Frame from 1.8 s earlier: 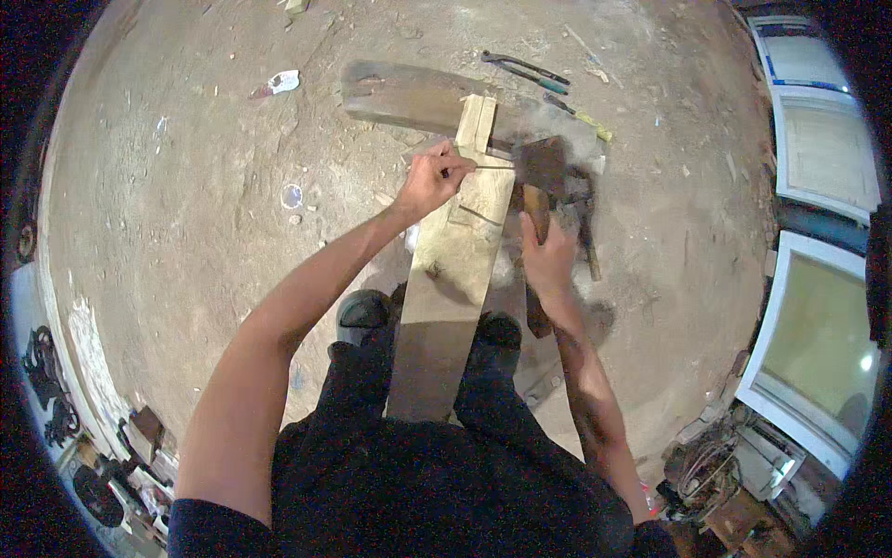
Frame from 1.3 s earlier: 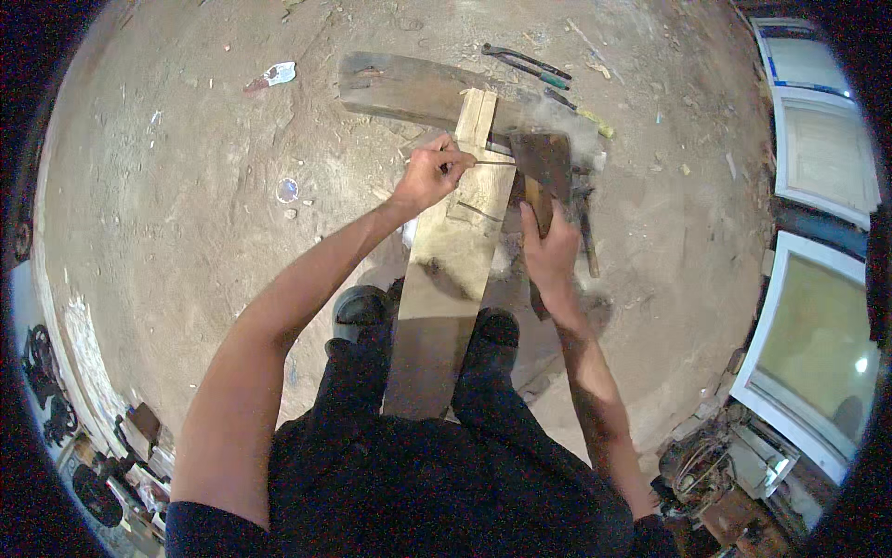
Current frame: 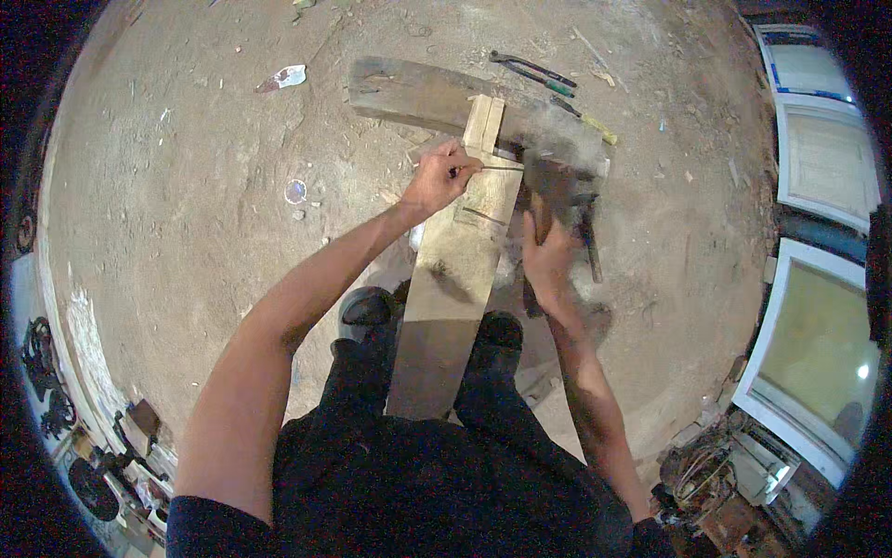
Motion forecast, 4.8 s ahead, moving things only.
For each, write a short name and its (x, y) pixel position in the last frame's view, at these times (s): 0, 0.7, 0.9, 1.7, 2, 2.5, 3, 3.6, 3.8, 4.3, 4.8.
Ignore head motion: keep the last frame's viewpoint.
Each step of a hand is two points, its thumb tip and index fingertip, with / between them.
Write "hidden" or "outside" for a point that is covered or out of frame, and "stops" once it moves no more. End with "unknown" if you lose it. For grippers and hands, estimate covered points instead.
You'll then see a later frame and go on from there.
axe with wooden handle: (542, 220) (539, 224) (536, 224) (542, 233) (544, 220) (536, 240) (542, 227) (529, 231) (528, 232) (543, 231) (547, 228)
right hand: (526, 218)/(540, 220) (530, 228)/(539, 226) (527, 229)/(539, 230) (519, 228)/(541, 219) (525, 224)/(540, 217) (519, 235)/(534, 224) (529, 228)/(544, 218) (512, 229)/(526, 220) (513, 229)/(526, 221) (523, 226)/(532, 221) (528, 220)/(540, 225)

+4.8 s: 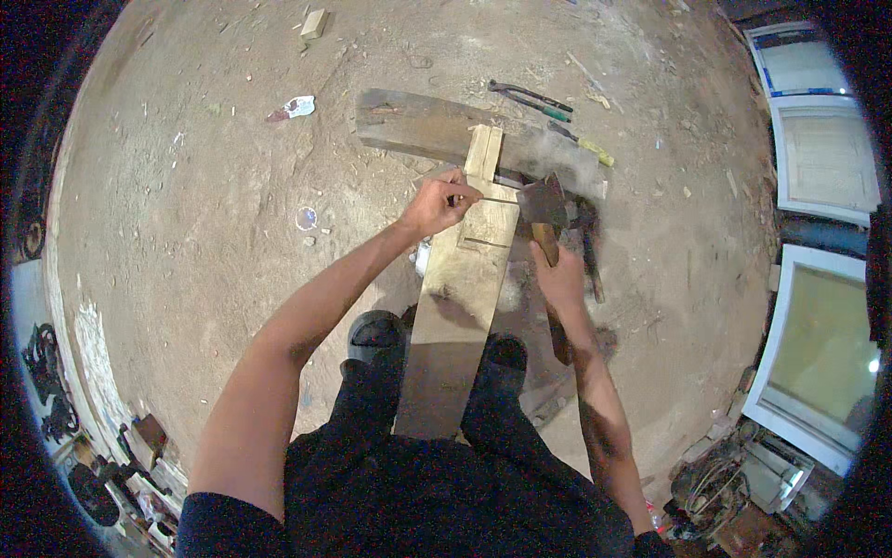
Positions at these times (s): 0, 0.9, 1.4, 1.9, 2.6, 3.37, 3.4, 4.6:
axe with wooden handle: (549, 252) (552, 245) (542, 254) (540, 249) (559, 264) (550, 324) stops
left hand: (472, 201)/(481, 199) (469, 202)/(481, 199) (470, 201)/(481, 200) (475, 200)/(474, 180) (475, 196)/(477, 187) (455, 200)/(458, 193) (455, 199)/(458, 192) (461, 199)/(467, 191)
right hand: (531, 245)/(543, 249) (537, 239)/(550, 239) (528, 245)/(540, 246) (523, 235)/(536, 241) (543, 253)/(553, 257) (538, 318)/(549, 327) stops

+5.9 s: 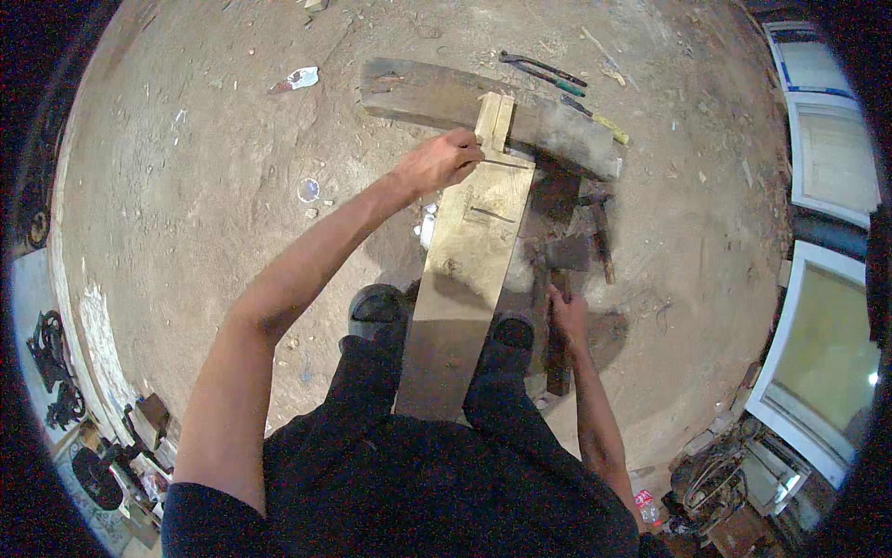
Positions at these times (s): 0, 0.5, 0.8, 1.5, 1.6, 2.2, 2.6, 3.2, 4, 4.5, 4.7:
axe with wooden handle: (560, 299) (560, 233) (565, 215) (547, 212) (554, 209) (552, 201) (540, 198) (527, 206) (534, 202) (565, 195) (551, 204)
long metal nail: (502, 163) (503, 164) (501, 164) (496, 163) (498, 163) (494, 161) (489, 161) (484, 161) (488, 161) stops
left hand: (472, 164)/(478, 156) (469, 164)/(475, 159) (468, 164)/(474, 160) (464, 161)/(475, 159) (462, 160)/(475, 158) (469, 159)/(475, 144) (470, 159)/(457, 142) (474, 160)/(457, 149) stops
right hand: (549, 287)/(554, 296) (545, 226)/(553, 238) (542, 203)/(552, 207) (533, 206)/(544, 210) (536, 200)/(549, 204) (530, 195)/(545, 194) (519, 189)/(536, 198) (510, 199)/(529, 203) (514, 192)/(531, 199) (542, 184)/(553, 186) (535, 196)/(547, 197)

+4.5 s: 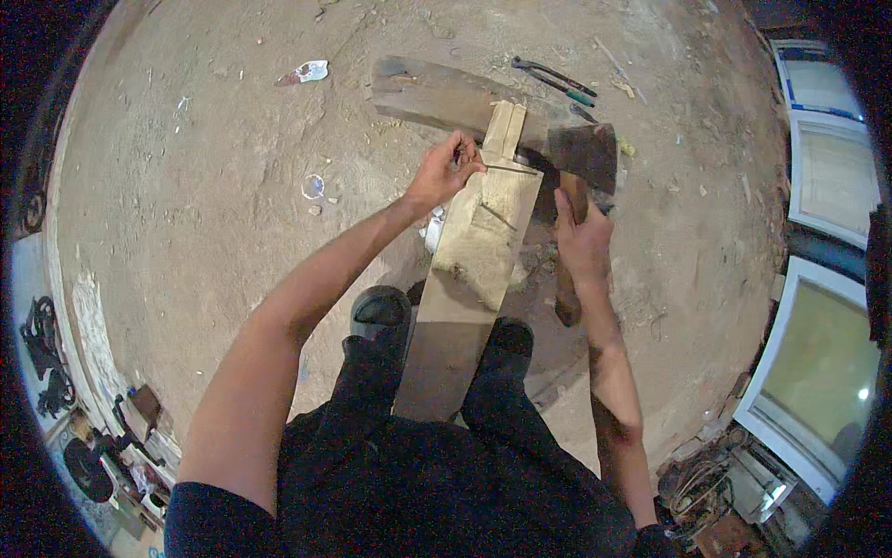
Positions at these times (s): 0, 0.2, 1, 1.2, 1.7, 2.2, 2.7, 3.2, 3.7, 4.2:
axe with wooden handle: (576, 208) (560, 215) (555, 229) (554, 238) (564, 286) (595, 230) (604, 209) (602, 207) (608, 213) (593, 216)
long metal nail: (506, 169) (508, 169) (505, 168) (506, 169) (541, 155) (570, 155) (569, 154) (572, 160) (575, 158) (568, 153)
left hand: (484, 165)/(471, 156) (485, 165)/(472, 156) (485, 167)/(473, 157) (485, 169)/(486, 159) (526, 161)/(530, 151) (549, 149)/(550, 150) stops
right hand: (555, 196)/(564, 198) (545, 207)/(557, 208) (540, 216)/(554, 218) (543, 230)/(557, 230) (559, 270)/(559, 284) (588, 214)/(590, 230) (597, 193)/(601, 206) (596, 194)/(599, 209) (598, 191)/(609, 197) (590, 198)/(603, 202)

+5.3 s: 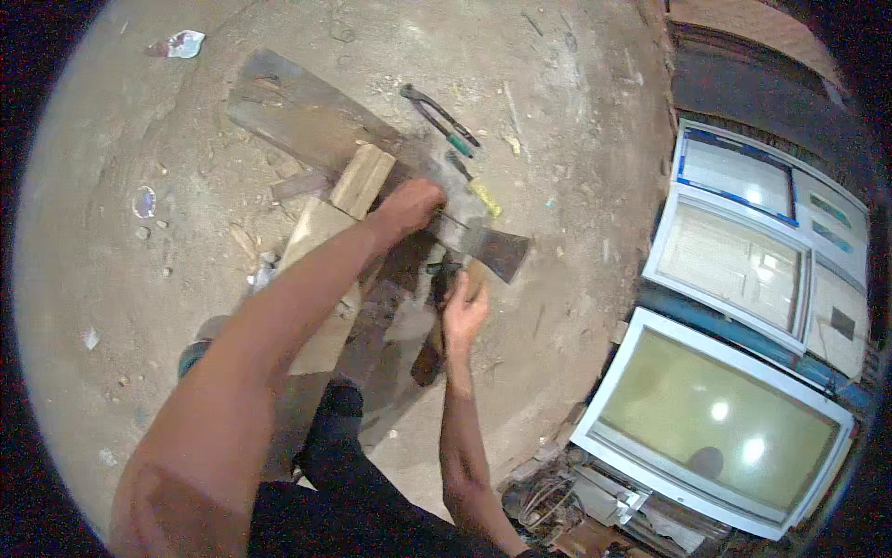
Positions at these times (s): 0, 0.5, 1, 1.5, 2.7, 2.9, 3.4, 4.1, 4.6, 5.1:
axe with wooden handle: (468, 290) (486, 276) (456, 266) (460, 268) (474, 280) (467, 284) (459, 315) (409, 347) (401, 350) (394, 343)
long metal nail: (453, 219) (448, 215) (448, 213) (448, 213) (457, 217) (451, 215) (455, 208) (432, 124) (393, 120) hidden
left hand: (425, 207)/(437, 204) (433, 200)/(449, 178) (437, 201)/(445, 183) (430, 200)/(438, 178) (437, 203)/(444, 182) (436, 201)/(442, 182) (432, 204)/(443, 195) (456, 97)/(458, 90) (416, 79)/(423, 95) (320, 211)/(336, 231)
right hand: (464, 273)/(477, 272) (488, 256)/(490, 263) (454, 252)/(468, 251) (456, 246)/(465, 249) (471, 256)/(487, 259) (467, 260)/(474, 267) (460, 299)/(465, 297) (402, 338)/(415, 329) (394, 339)/(411, 330) (387, 347)/(406, 333)

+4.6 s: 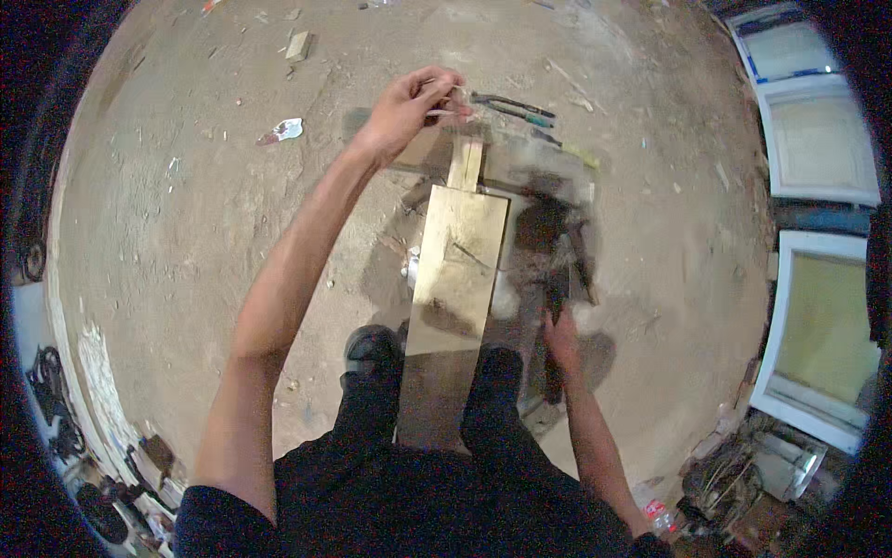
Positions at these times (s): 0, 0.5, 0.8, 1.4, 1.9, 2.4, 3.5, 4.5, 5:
axe with wooden handle: (555, 324) (549, 320) (536, 332) stops
long metal nail: (449, 110) hidden hidden hidden (454, 182) (482, 191) (388, 321) (462, 263) hidden
long metal nail: (468, 254) (468, 254) (468, 254) (466, 254) (525, 218) (531, 217) (554, 159) hidden hidden
left hand: (446, 79)/(460, 88) (437, 199)/(454, 210) (441, 206)/(459, 216) (438, 204)/(455, 209) (452, 156)/(467, 154) (483, 163)/(507, 160) (372, 322)/(377, 318) (456, 274)/(463, 266) (472, 236)/(472, 231)
right hand: (546, 314)/(561, 304) (543, 326)/(559, 309) (530, 291)/(543, 290) (478, 268)/(478, 257) (518, 229)/(517, 223) (519, 229)/(516, 216) (501, 188)/(503, 170) (517, 315)/(529, 302) (588, 195)/(590, 192)

